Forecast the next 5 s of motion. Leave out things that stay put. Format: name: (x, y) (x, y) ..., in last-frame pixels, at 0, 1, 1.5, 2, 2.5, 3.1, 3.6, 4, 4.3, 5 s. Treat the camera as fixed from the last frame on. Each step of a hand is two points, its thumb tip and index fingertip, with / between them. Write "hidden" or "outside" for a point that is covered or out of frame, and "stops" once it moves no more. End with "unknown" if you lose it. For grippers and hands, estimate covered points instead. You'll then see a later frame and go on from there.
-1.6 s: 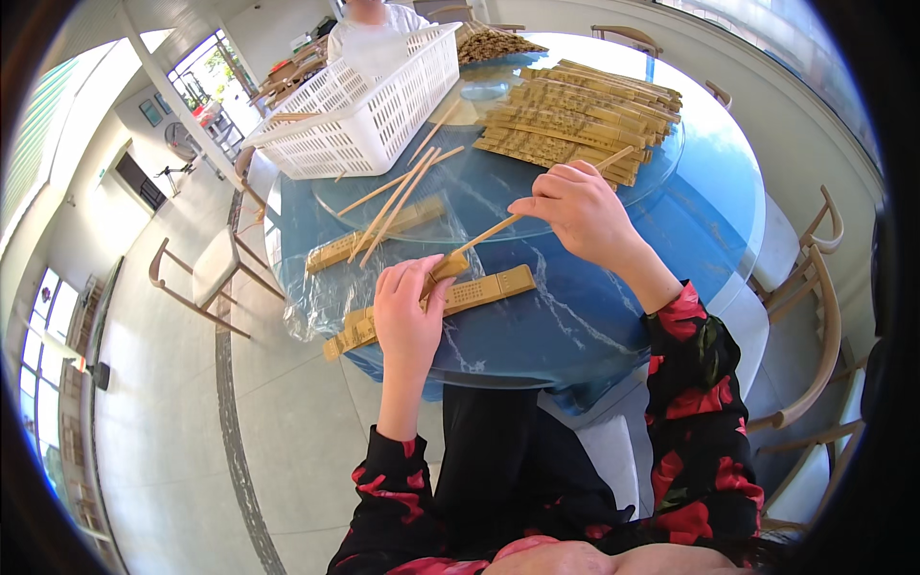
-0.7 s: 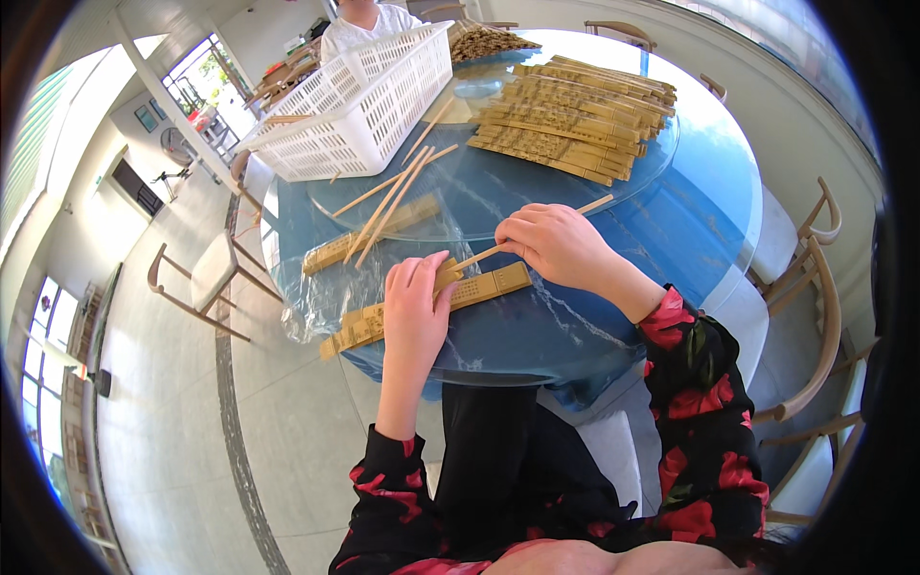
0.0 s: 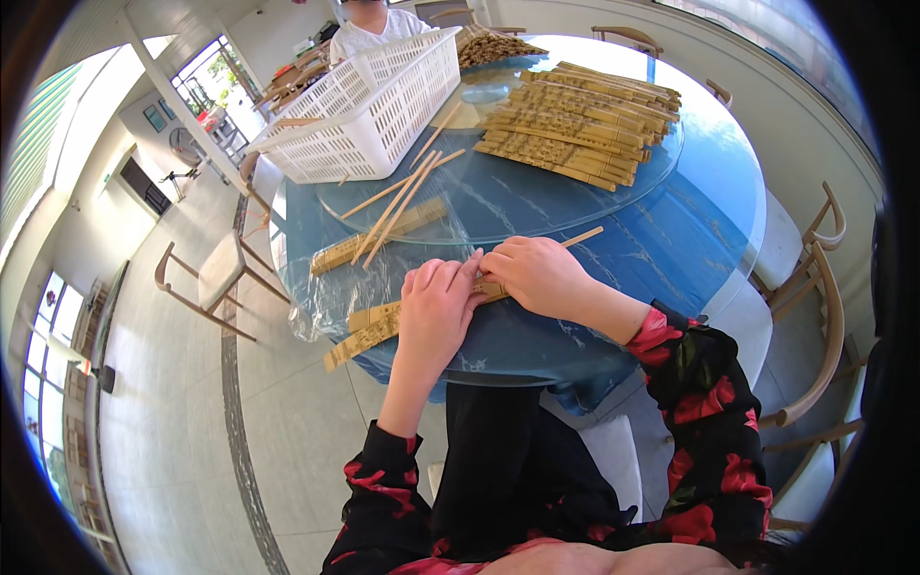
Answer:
wooden chopstick: (517, 264) (519, 255) (518, 256) (523, 256) (525, 258) (509, 268) (499, 245) (480, 276) (478, 272) hidden
left hand: (473, 293)/(474, 254) (457, 292)/(451, 266) (455, 285)/(445, 272) (453, 288)/(445, 268) (457, 290)/(450, 272) (463, 292)/(460, 285) (442, 283)/(436, 281) (452, 287)/(447, 287) (449, 287)/(444, 285) (469, 299)/(459, 293)
right hand: (495, 280)/(491, 272) (507, 269)/(495, 264) (502, 268)/(498, 264) (504, 266)/(500, 261) (501, 270)/(503, 266) (492, 284)/(480, 267) (540, 221)/(540, 223) (497, 272)/(499, 269) (516, 252)/(518, 254) (503, 288)/(504, 285)

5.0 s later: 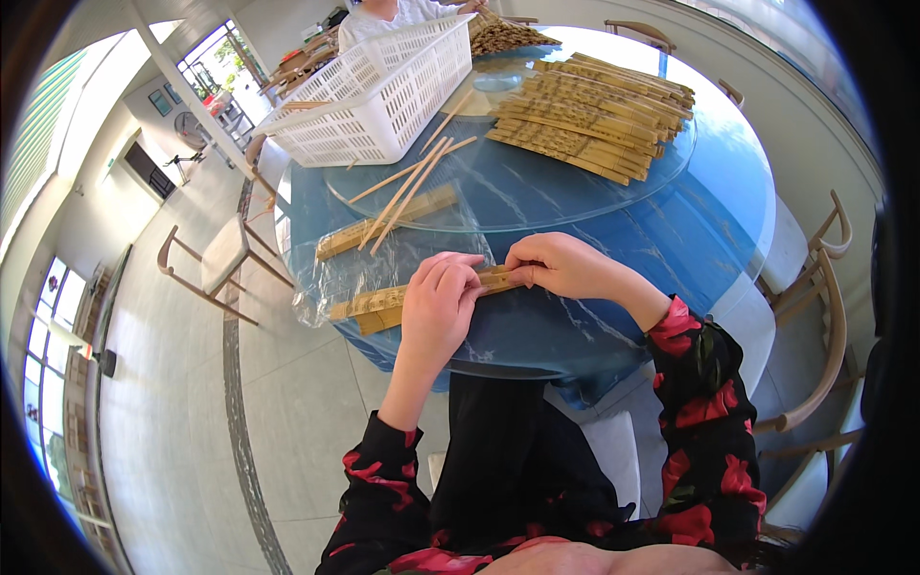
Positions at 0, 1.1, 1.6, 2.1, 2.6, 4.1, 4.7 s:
tan printed paper chopstick sleeve: (417, 293) (436, 294) (436, 292) (414, 295) stops
wooden chopstick: (411, 194) (411, 194) (411, 194) (411, 194) (411, 194) (565, 193) (570, 193)
stack of tan paper sleeves: (448, 293) (451, 311) (453, 317) (454, 297) stops
left hand: (479, 288)/(469, 282) (490, 287)/(466, 271) (495, 283)/(477, 267) (461, 263)/(438, 254) (475, 259)/(451, 246) (464, 274)/(443, 259) (459, 271)/(443, 258)
right hand: (513, 278)/(514, 275) (519, 262)/(517, 262) (513, 264)/(517, 254) (490, 387)/(495, 368) (501, 229)/(491, 220) (541, 210)/(535, 208) (546, 213)/(541, 209)

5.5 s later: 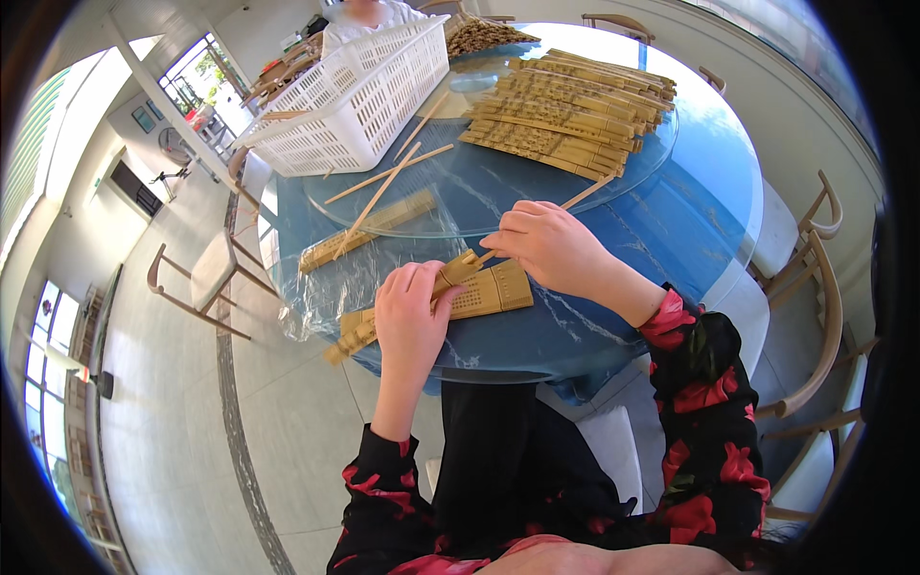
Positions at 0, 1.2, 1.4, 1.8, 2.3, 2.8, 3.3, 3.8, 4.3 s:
tan printed paper chopstick sleeve: (402, 303) (402, 306) (406, 303) (407, 303) (408, 303) (408, 305) (404, 302) (409, 299) (537, 103)
left hand: (456, 287)/(437, 270) (445, 287)/(448, 269) (455, 290)/(456, 274) (458, 292)/(458, 274) (451, 295)/(461, 273) (449, 294)/(461, 273) (454, 292)/(461, 274) (447, 288)/(457, 264) (463, 288)/(462, 260)
right hand: (508, 254)/(494, 248) (477, 273)/(453, 228) (455, 316)/(427, 261) (456, 323)/(425, 267) (470, 260)/(468, 250) (481, 273)/(484, 291) (479, 282)/(485, 294) (472, 277)/(477, 293) (602, 121)/(597, 138)

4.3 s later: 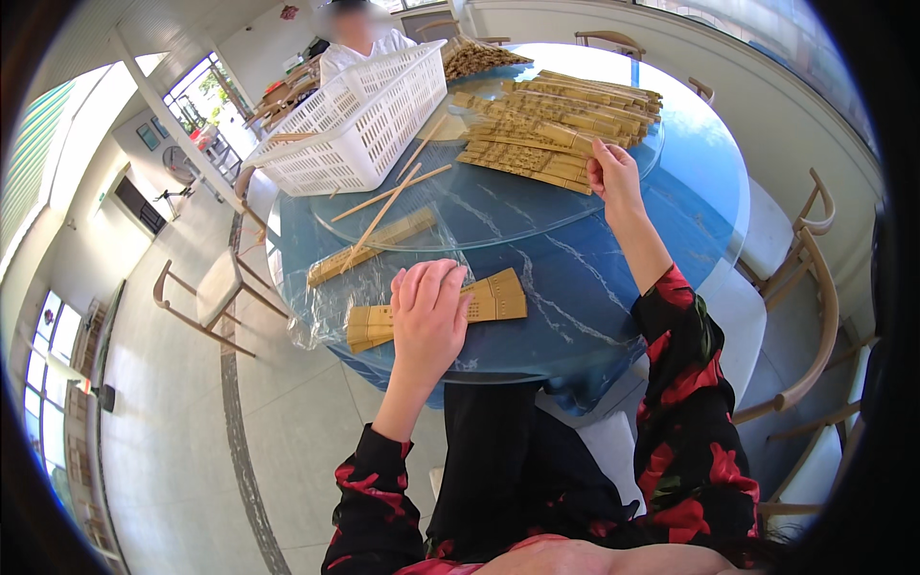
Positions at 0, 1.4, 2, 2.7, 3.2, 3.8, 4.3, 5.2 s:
tan printed paper chopstick sleeve: hidden (433, 315) (431, 311) (426, 305) (456, 282) (384, 280) (400, 299) (412, 290)
left hand: (463, 298)/(461, 271) (481, 322)/(465, 295) (475, 317)/(469, 300) (453, 308)/(456, 294) (456, 299)/(444, 290) (420, 282)/(414, 275) (415, 298)/(402, 297) (433, 297)/(427, 278)
right hand: (590, 137)/(586, 154) (497, 292)/(498, 284) (492, 286)/(497, 282) (480, 260)/(495, 277) (500, 209)/(502, 212) (474, 245)/(466, 239) (467, 264)/(458, 280) (471, 278)/(469, 288)

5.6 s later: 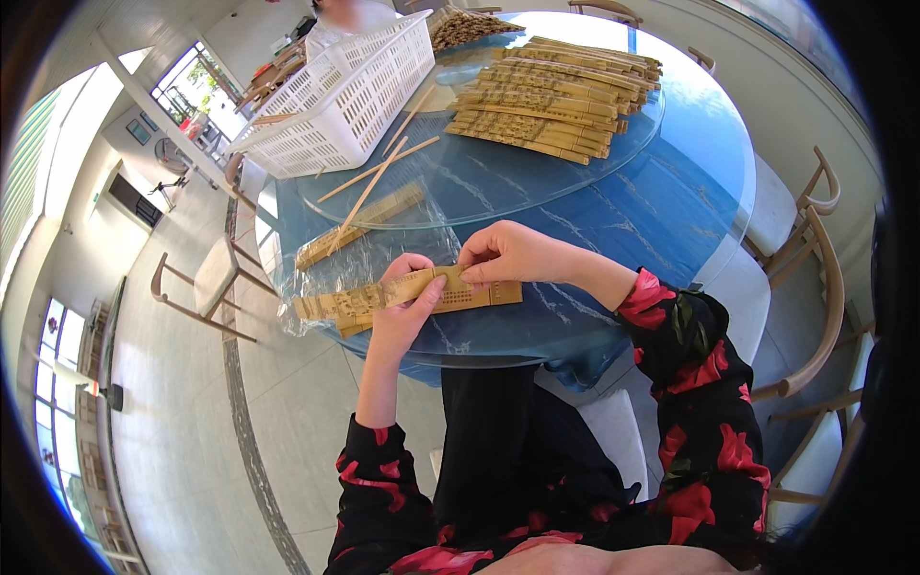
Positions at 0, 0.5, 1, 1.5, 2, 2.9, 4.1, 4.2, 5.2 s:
wooden chopstick: (365, 194) (365, 194) (365, 194) (365, 194) (365, 194) (378, 194) (513, 202) (514, 203) (514, 216)
wooden chopstick: (377, 168) (377, 168) (377, 168) (377, 168) (377, 168) (386, 168) (394, 207) stops
tan printed paper chopstick sleeve: (381, 295) (376, 259) (399, 283) (400, 290) (399, 297) (406, 294) (384, 303) stops
left hand: (438, 278)/(429, 272) (439, 282)/(435, 285) (455, 284)/(451, 252) (456, 287)/(454, 260) (463, 284)/(458, 257) (481, 279)/(473, 256) (438, 277)/(426, 254) stops
right hand: (463, 278)/(463, 281) (471, 240)/(468, 242) (461, 261)/(464, 264) (463, 268)/(467, 271) (471, 262)/(474, 268) (396, 190)/(392, 192) (518, 210)/(509, 208) (518, 210)/(510, 208) (515, 225)/(505, 221)

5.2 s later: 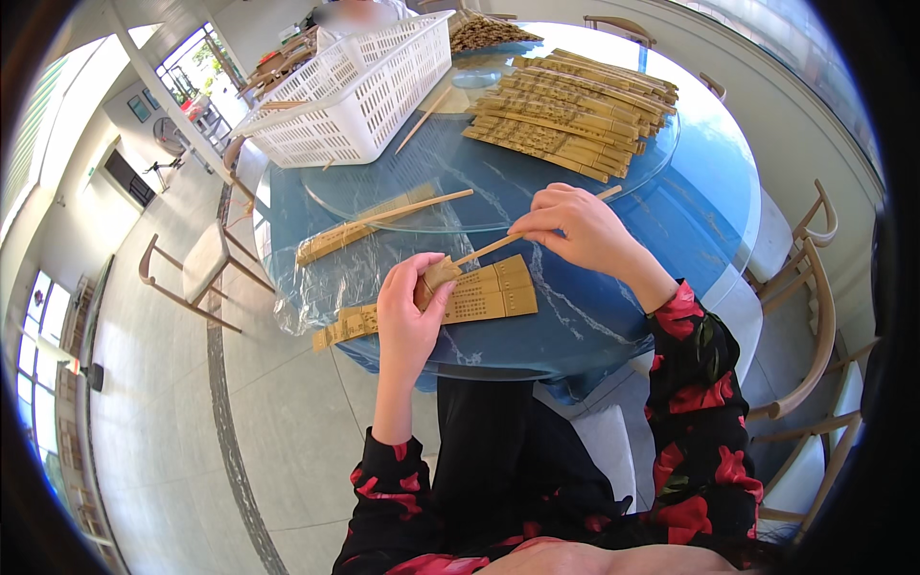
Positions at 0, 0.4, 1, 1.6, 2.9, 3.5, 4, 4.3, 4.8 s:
wooden chopstick: (536, 229) (529, 239) (530, 239) (505, 248) (491, 241) hidden hidden hidden hidden
wooden chopstick: (408, 208) (408, 208) (408, 208) (408, 208) (408, 208) (408, 208) (408, 208) (410, 207) (458, 192)
tan printed paper chopstick sleeve: (388, 308) (389, 308) (383, 312) (383, 302) (399, 279) (408, 281) (411, 278) (417, 273) (390, 279)
left hand: (443, 284)/(434, 260) (452, 289)/(450, 266) (427, 270)/(431, 265) (431, 263)/(436, 255) (435, 273)/(424, 253) (446, 280)/(439, 257) (454, 279)/(447, 257) (465, 276)/(455, 254) (433, 270)/(420, 251)
right hand: (529, 236)/(519, 231) (523, 246)/(513, 246) (516, 255)/(505, 250) (523, 244)/(526, 234) (505, 240)/(523, 243) (489, 260)/(491, 279) (479, 212)/(483, 203) (467, 198)/(468, 194) (542, 158)/(541, 164)

